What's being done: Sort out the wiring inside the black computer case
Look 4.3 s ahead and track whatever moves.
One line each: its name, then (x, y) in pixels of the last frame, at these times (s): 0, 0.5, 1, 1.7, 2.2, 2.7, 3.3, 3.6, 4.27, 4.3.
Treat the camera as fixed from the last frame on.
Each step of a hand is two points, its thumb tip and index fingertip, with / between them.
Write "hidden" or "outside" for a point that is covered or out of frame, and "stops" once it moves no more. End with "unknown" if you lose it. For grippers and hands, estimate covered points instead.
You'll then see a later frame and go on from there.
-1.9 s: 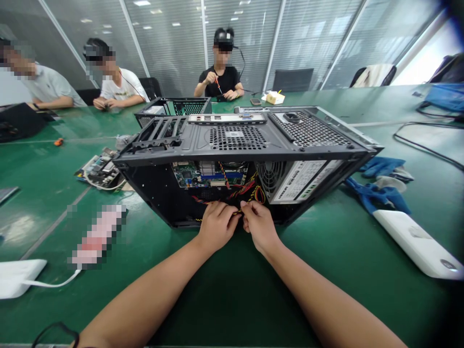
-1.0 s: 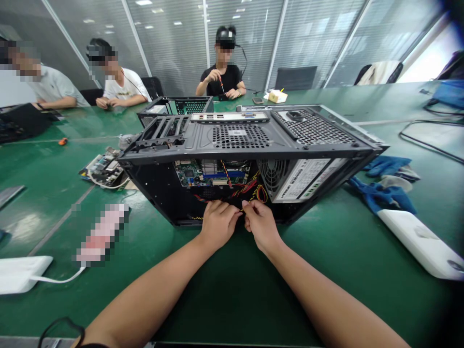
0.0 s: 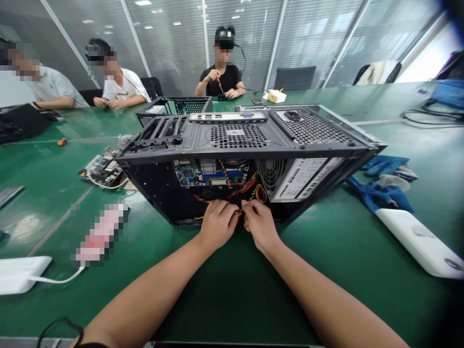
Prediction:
right hand: (241, 200)/(249, 213) (240, 199)/(249, 213) (244, 198)/(248, 210) (241, 199)/(248, 211) (240, 197)/(245, 209) (239, 196)/(244, 208) (242, 192)/(246, 206) (246, 190)/(249, 202) (241, 194)/(246, 205) (240, 194)/(247, 205)

